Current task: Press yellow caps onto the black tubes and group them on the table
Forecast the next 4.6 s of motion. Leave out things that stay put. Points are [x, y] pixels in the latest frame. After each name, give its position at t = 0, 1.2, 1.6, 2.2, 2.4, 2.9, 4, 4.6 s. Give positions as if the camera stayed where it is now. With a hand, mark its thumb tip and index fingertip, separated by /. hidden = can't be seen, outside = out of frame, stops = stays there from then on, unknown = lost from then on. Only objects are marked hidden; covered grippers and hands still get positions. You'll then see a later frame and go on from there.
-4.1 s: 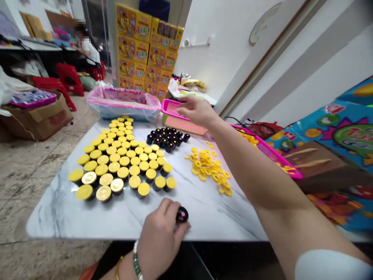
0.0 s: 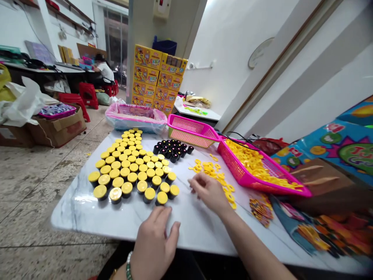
black tube: hidden [190, 227] [186, 224] [184, 227] [182, 227] [187, 227] [183, 227] [170, 212]
yellow cap: hidden [202, 189] [203, 215] [188, 223] [186, 223] [190, 226] [187, 224] [174, 205]
left hand: [174, 223]/[175, 213] [190, 234]/[194, 212] [191, 234]/[188, 220] [190, 232]/[187, 229] [193, 228]/[191, 226] [189, 215]/[185, 226] [184, 231]/[186, 219] [194, 243]/[196, 241]
right hand: [189, 180]/[192, 186] [198, 188]/[196, 184] [204, 211]/[194, 211] [185, 218]/[189, 221] [184, 216]/[189, 220] [186, 217]/[190, 219] [183, 220]/[187, 217] [225, 191]/[225, 196]

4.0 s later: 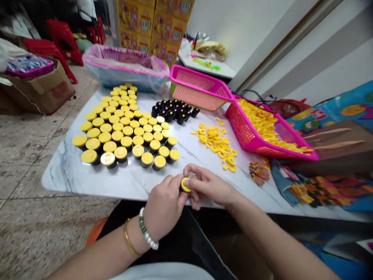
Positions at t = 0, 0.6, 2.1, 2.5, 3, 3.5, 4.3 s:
black tube: [181, 187] [168, 173] stops
yellow cap: [186, 184] [172, 167] stops
black tube: hidden hidden [202, 166] [191, 184] [189, 191] [195, 188] [195, 190]
yellow cap: hidden hidden hidden [233, 167] [211, 190] [214, 200] [200, 190]
left hand: [183, 190]/[186, 180] [192, 200]/[194, 198] [192, 191]/[196, 171] [195, 192]/[196, 172] [192, 194]/[193, 187] [196, 194]/[199, 186] [198, 195]/[195, 195]
right hand: [182, 182]/[186, 178] [231, 153]/[229, 158] [203, 168]/[194, 158] [230, 174]/[230, 164] [207, 206]/[206, 195] [216, 195]/[212, 194] [199, 180]/[203, 185]

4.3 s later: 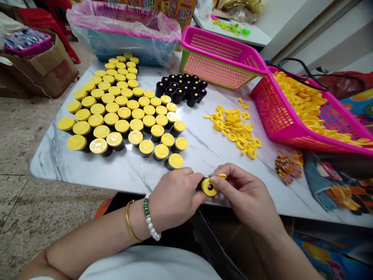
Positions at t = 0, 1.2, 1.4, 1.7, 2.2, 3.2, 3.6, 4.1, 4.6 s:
black tube: [202, 185] [201, 193] [206, 182] [200, 187] [197, 195] [136, 157] stops
yellow cap: [209, 187] [209, 193] [211, 184] [207, 189] [203, 194] [135, 150] stops
left hand: [205, 191]/[201, 191] [212, 194]/[210, 184] [209, 189]/[209, 186] [205, 192]/[203, 187] [199, 194]/[198, 183] [200, 192]/[199, 187] [196, 192]/[197, 184] stops
right hand: [208, 176]/[213, 181] [218, 175]/[214, 182] [204, 181]/[209, 180] [207, 180]/[205, 185] [197, 197]/[198, 180] [198, 96]/[202, 90] [191, 96]/[199, 90] [189, 96]/[202, 89] [185, 96]/[194, 91]

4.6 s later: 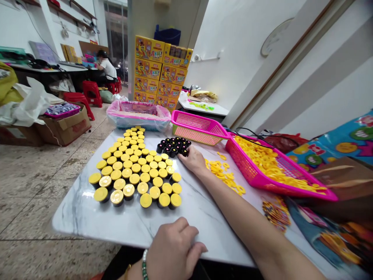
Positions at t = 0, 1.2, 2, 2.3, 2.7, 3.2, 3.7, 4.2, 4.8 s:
black tube: [185, 153] [192, 205] [198, 227] [198, 228] [201, 232] [203, 234] [199, 236] [205, 233] [178, 207]
yellow cap: hidden hidden [244, 209] [205, 233] [204, 230] [205, 233] [203, 232] [205, 230] [182, 202]
left hand: [199, 245]/[199, 238] [196, 215]/[193, 199] [201, 238]/[198, 224] [201, 236]/[198, 228] [203, 238]/[197, 237] [202, 224]/[200, 232] [205, 239]/[203, 237] [206, 240]/[201, 234] [181, 236]/[175, 212]
right hand: [179, 153]/[185, 150] [208, 203]/[205, 193] [240, 207]/[249, 211] [203, 230]/[212, 229] [196, 222]/[208, 224] [197, 216]/[206, 223] [200, 231]/[206, 228] [194, 226]/[202, 221] [184, 200]/[182, 204]

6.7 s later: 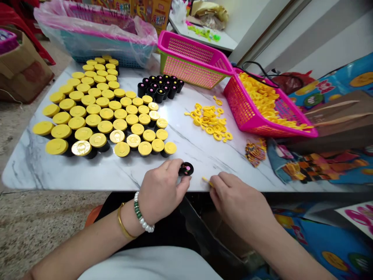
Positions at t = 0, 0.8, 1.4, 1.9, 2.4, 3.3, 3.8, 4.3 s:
black tube: [186, 169] [185, 171] [189, 173] [182, 174] [183, 170] [189, 145] [124, 88] [123, 89]
yellow cap: [210, 184] [190, 170] [191, 172] [187, 168] [189, 167] [198, 142] [124, 82] [122, 82]
left hand: [186, 175]/[184, 168] [186, 176]/[183, 177] [188, 162]/[185, 172] [188, 175]/[192, 170] [186, 174]/[192, 160] [187, 186]/[179, 152] unknown
right hand: [215, 184]/[215, 191] [187, 163]/[194, 165] [186, 159]/[194, 165] [186, 168]/[191, 165] [203, 160]/[193, 159] [201, 145]/[199, 140] [121, 74]/[120, 73] [174, 76]/[172, 64]

